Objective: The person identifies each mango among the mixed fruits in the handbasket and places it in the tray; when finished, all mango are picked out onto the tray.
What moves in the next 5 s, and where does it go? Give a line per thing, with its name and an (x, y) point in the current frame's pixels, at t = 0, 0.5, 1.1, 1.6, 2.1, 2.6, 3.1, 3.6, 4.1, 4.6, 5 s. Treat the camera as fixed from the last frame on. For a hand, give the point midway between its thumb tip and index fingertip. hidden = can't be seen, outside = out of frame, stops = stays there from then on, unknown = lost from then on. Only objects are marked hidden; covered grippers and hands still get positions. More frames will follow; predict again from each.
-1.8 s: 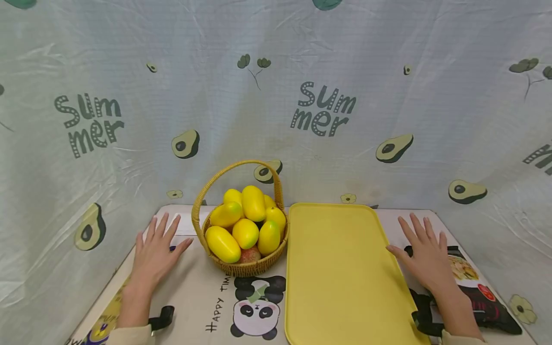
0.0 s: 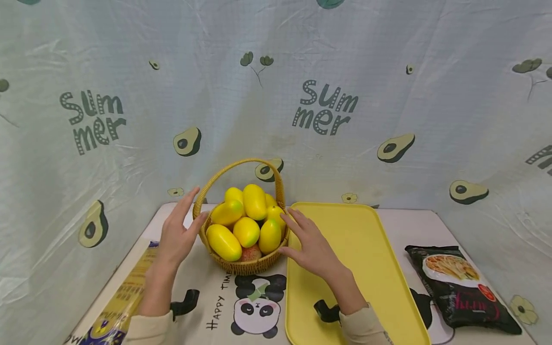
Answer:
yellow mango: (270, 236) (269, 235) (269, 234) (275, 225) (312, 218) (310, 229) (303, 227) (300, 215) stops
right hand: (277, 232) (261, 232) (262, 230) (270, 221) (307, 215) (308, 226) (304, 227) (297, 218) (298, 215) (299, 214) (293, 209)

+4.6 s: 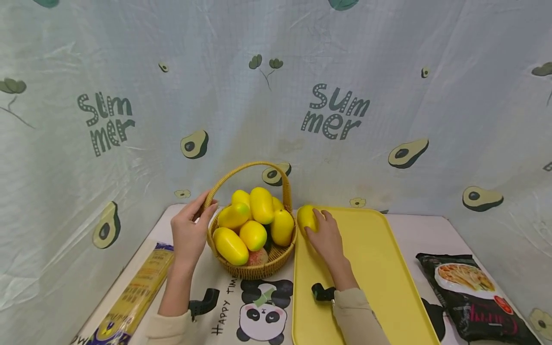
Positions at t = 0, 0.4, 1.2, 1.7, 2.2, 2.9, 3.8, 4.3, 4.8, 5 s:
yellow mango: (253, 235) (253, 235) (253, 235) (251, 235) (255, 234) (285, 218) (336, 219) (333, 226) (334, 222) (332, 218)
right hand: (306, 218) (300, 213) (265, 228) (249, 240) (255, 237) (284, 219) (331, 214) (333, 219) stops

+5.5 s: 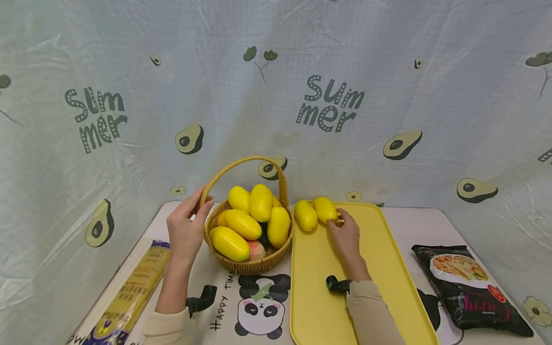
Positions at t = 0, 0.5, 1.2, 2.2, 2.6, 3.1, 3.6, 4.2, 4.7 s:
yellow mango: (229, 243) (229, 243) (229, 243) (229, 242) (235, 240) (260, 218) (307, 200) (348, 201) (351, 211)
right hand: (329, 215) (326, 208) (268, 221) (226, 243) (234, 242) (260, 220) (305, 200) (347, 201) (350, 210)

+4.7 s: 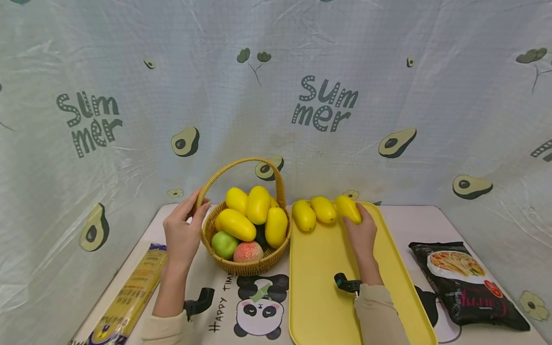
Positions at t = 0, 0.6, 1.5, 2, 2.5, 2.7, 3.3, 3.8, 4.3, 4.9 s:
yellow mango: (276, 227) (276, 227) (276, 227) (276, 227) (276, 227) (274, 227) (274, 230) (276, 228) (286, 218) (310, 211)
right hand: (347, 209) (350, 213) (346, 208) (324, 206) (283, 213) (271, 216) (267, 222) (271, 222) (284, 212) (309, 209)

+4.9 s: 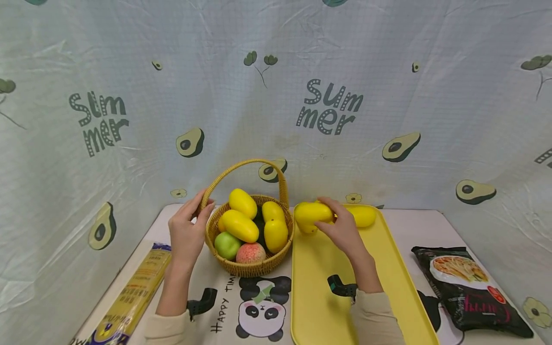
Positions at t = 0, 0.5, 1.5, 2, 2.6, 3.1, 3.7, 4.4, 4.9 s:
yellow mango: (313, 213) (354, 209) (380, 223) (373, 219) stops
right hand: (313, 211) (354, 207) (385, 223) (378, 222) (374, 217) (340, 209) (287, 220) (262, 239) (264, 238)

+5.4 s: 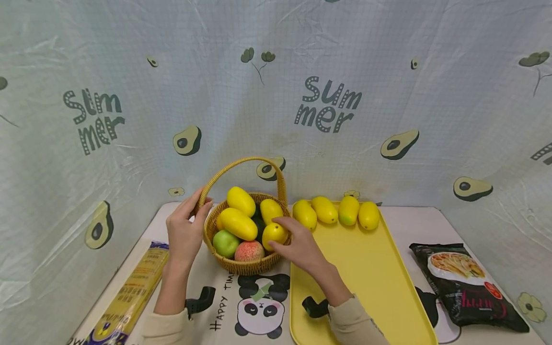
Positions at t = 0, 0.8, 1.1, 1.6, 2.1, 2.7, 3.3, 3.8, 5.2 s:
yellow mango: (275, 236) (297, 228) (309, 231) (307, 248) stops
right hand: (267, 233) (294, 231) (304, 233) (303, 251) (300, 252) (291, 241) (254, 233) (234, 227) (239, 226)

